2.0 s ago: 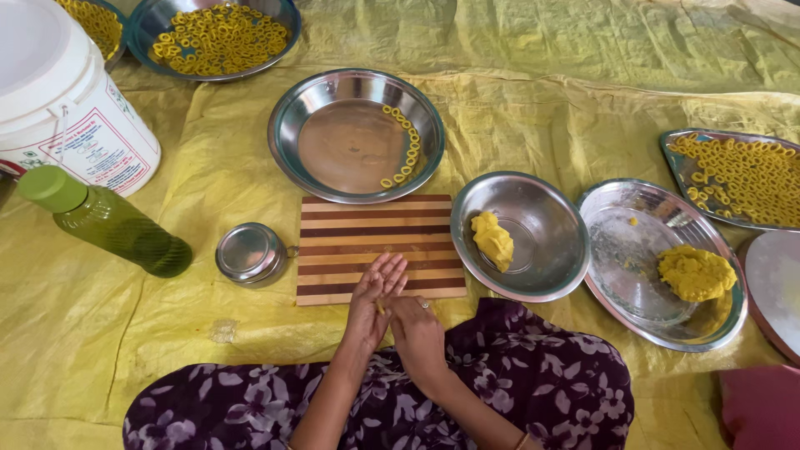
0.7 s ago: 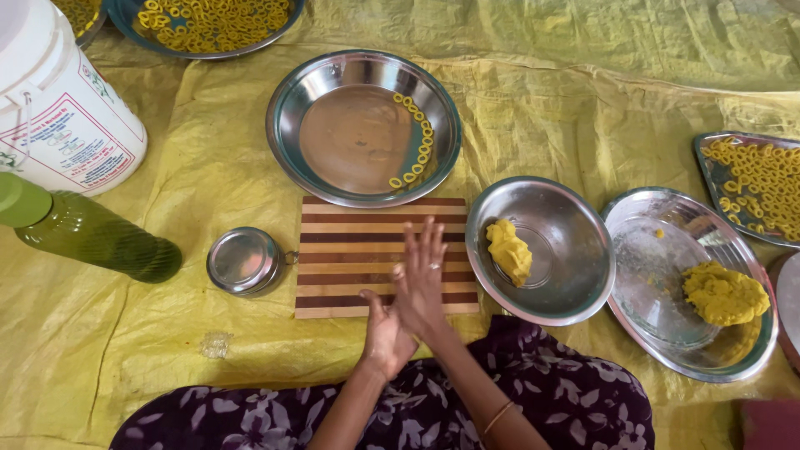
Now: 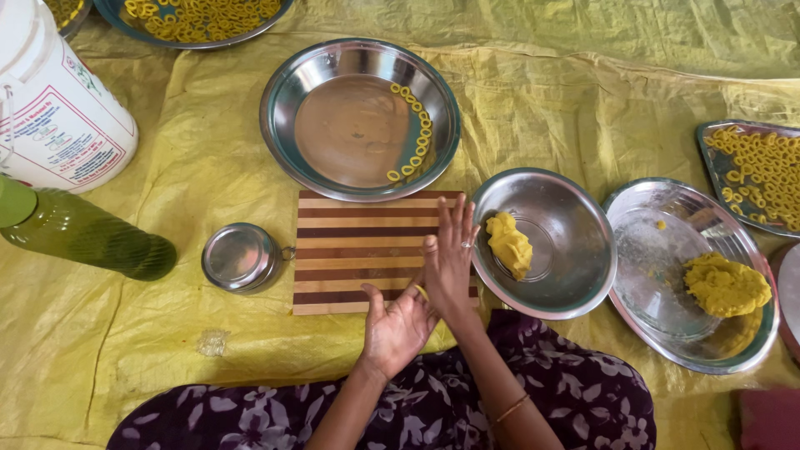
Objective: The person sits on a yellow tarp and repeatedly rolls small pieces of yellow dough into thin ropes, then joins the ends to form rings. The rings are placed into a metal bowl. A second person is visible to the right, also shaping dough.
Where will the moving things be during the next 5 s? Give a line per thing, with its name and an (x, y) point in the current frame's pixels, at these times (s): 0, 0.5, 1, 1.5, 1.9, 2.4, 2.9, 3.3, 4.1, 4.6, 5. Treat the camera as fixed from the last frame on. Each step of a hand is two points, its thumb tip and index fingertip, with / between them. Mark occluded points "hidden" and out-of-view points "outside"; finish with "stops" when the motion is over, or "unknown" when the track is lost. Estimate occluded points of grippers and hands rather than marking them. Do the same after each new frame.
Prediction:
yellow dough piece (rope/ring): (421, 292) hidden hidden hidden hidden hidden (366, 291) (355, 289) (397, 324) stops
left hand: (361, 279)/(435, 265) (354, 277)/(401, 253) (364, 291)/(395, 262) (371, 288)/(404, 259) (376, 286)/(407, 260) (371, 284)/(414, 263) (300, 271)/(362, 227) (305, 272)/(371, 233) (360, 277)/(440, 264) (365, 305)/(396, 256) (381, 300)/(407, 262)
right hand: (430, 239)/(444, 199) (357, 281)/(383, 245) (364, 278)/(400, 240) (362, 280)/(387, 245) (361, 286)/(373, 251) (375, 270)/(392, 227) (374, 335)/(396, 271) (356, 356)/(380, 286) (429, 278)/(455, 221) (372, 315)/(385, 254) (372, 306)/(385, 245)

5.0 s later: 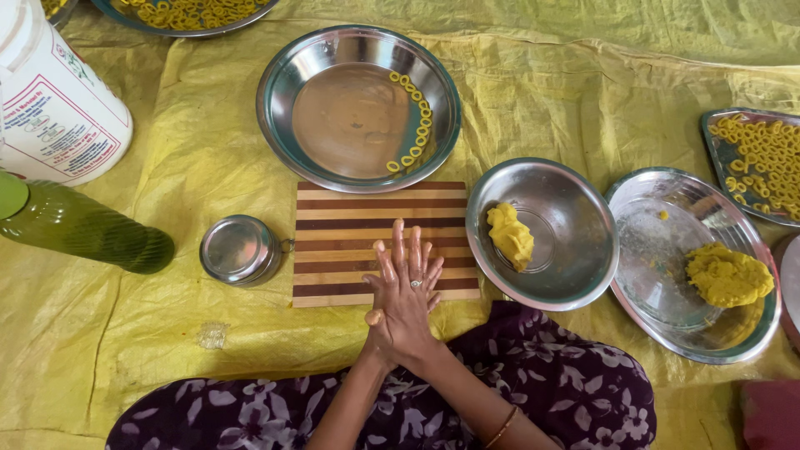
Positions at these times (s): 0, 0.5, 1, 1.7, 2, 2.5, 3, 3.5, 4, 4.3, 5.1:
yellow dough piece (rope/ring): (395, 318) (394, 318) (384, 310) (369, 298) (361, 287) (366, 295) hidden hidden hidden hidden (367, 319)
left hand: (381, 292)/(406, 253) (363, 274)/(425, 266) (376, 282)/(411, 254) (324, 276)/(374, 226) (371, 276)/(372, 232) (374, 294)/(385, 248) (344, 284)/(358, 242) (337, 288)/(408, 267) (325, 285)/(371, 249) (325, 288)/(378, 267) (321, 279)/(383, 254)
right hand: (372, 299)/(384, 237) (400, 267)/(418, 210) (373, 269)/(406, 222) (417, 261)/(433, 242) (389, 291)/(377, 286) (386, 337)/(388, 327) (428, 329)/(434, 322) (355, 315)/(366, 297) (339, 293)/(338, 252) (350, 260)/(369, 226) (351, 241)/(371, 206)

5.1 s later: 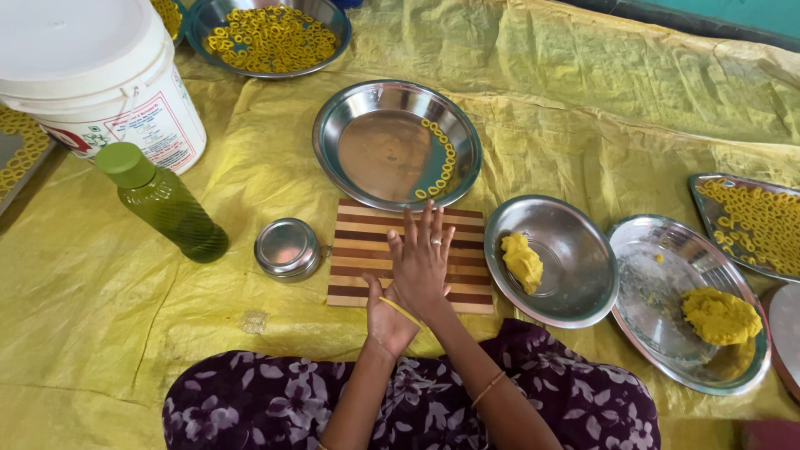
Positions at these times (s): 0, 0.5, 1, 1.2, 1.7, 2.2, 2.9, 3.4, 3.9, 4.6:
yellow dough piece (rope/ring): (399, 310) (393, 308) (387, 305) (384, 305) hidden hidden (412, 316) (435, 300) (448, 292) (441, 295)
left hand: (362, 271)/(415, 256) (362, 279)/(392, 256) (359, 273)/(407, 242) (360, 277)/(401, 255) (360, 271)/(406, 242) (365, 275)/(408, 245) (384, 267)/(420, 241) (423, 278)/(435, 286) (431, 303)/(436, 309) (431, 299)/(431, 299)
right hand: (393, 236)/(410, 211) (358, 271)/(390, 227) (370, 277)/(390, 244) (382, 250)/(410, 219) (373, 271)/(395, 239) (371, 279)/(392, 246) (420, 305)/(418, 298) (449, 304)/(448, 297) (462, 293)/(459, 284) (453, 305)/(452, 296)

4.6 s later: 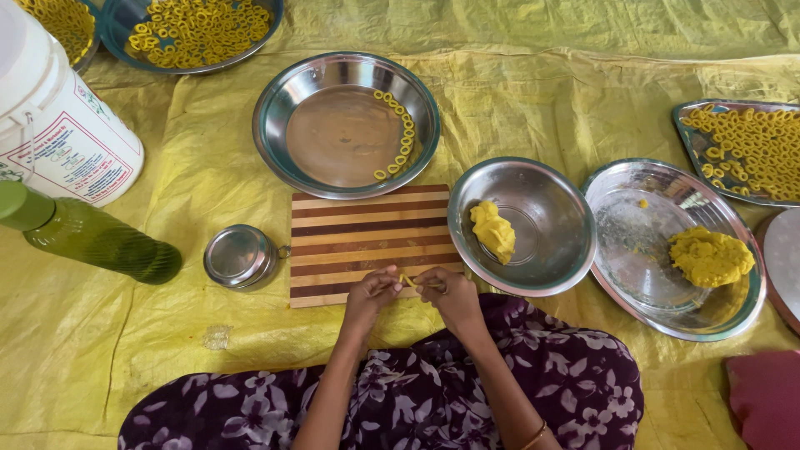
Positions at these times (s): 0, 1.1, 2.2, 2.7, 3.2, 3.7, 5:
yellow dough piece (rope/ring): (409, 281) (413, 283) (405, 276) (391, 278) (396, 275) (401, 273) hidden
left hand: (399, 287)/(401, 286) (409, 293)/(413, 282) (400, 283)/(404, 274) (392, 279)/(392, 282) (394, 279)/(394, 279) (397, 280)/(402, 274) (369, 178)/(373, 176)
right hand: (421, 291)/(420, 281) (422, 289)/(424, 279) (438, 280)/(435, 272) (438, 281)/(435, 273) (436, 281)/(433, 273) (435, 281)/(433, 272) (440, 277)/(436, 264)

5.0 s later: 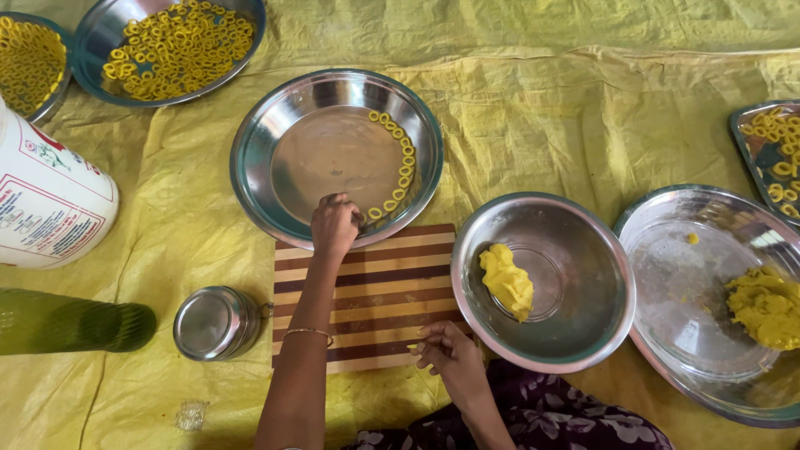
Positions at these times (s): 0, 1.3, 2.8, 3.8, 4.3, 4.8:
yellow dough piece (rope/ring): hidden (365, 216) (350, 233) stops
short yellow dough strip: (414, 346) (413, 343) (384, 369) (376, 367) stops
left hand: (352, 220)/(357, 218) (351, 211)/(359, 204) (370, 355)/(381, 334) (367, 352)/(383, 329) (371, 354)/(386, 328) (377, 359)/(387, 331)
right hand: (427, 353)/(422, 335) (425, 345)/(420, 334) (431, 347)/(430, 344) (524, 294)/(525, 284) (513, 297)/(520, 290) (521, 291)/(525, 293)

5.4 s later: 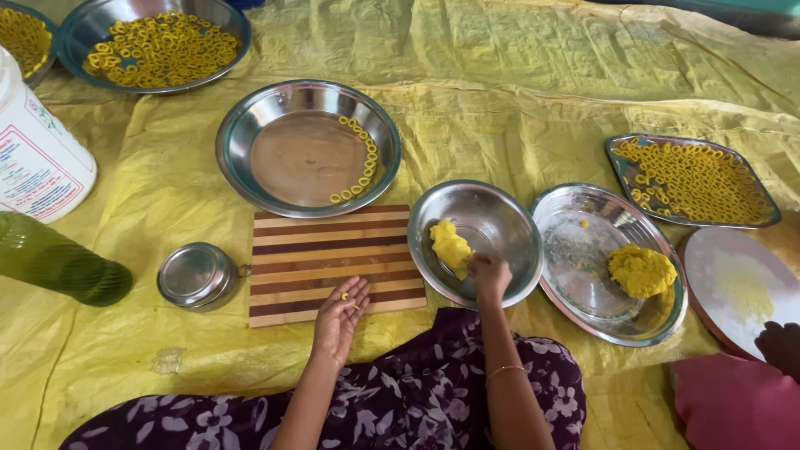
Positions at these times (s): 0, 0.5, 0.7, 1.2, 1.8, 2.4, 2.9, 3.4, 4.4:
small yellow dough lump: hidden (462, 252) (391, 283) (385, 291) (377, 302) (325, 315) hidden hidden (368, 330)
left hand: (353, 298)/(357, 277) (337, 277)/(358, 271) (338, 276)/(362, 269) (353, 283)/(366, 271) (367, 288)/(389, 281) (293, 275)/(353, 252) (303, 273)/(350, 250) (301, 272)/(348, 249) (323, 294)/(370, 284)
right hand: (474, 260)/(476, 258) (471, 253)/(465, 250) (408, 284)/(402, 280) (365, 299)/(364, 293) (371, 249)/(383, 225) (343, 305)/(338, 301) (334, 311)/(334, 299) (337, 319)/(333, 306) (351, 267)/(360, 233)

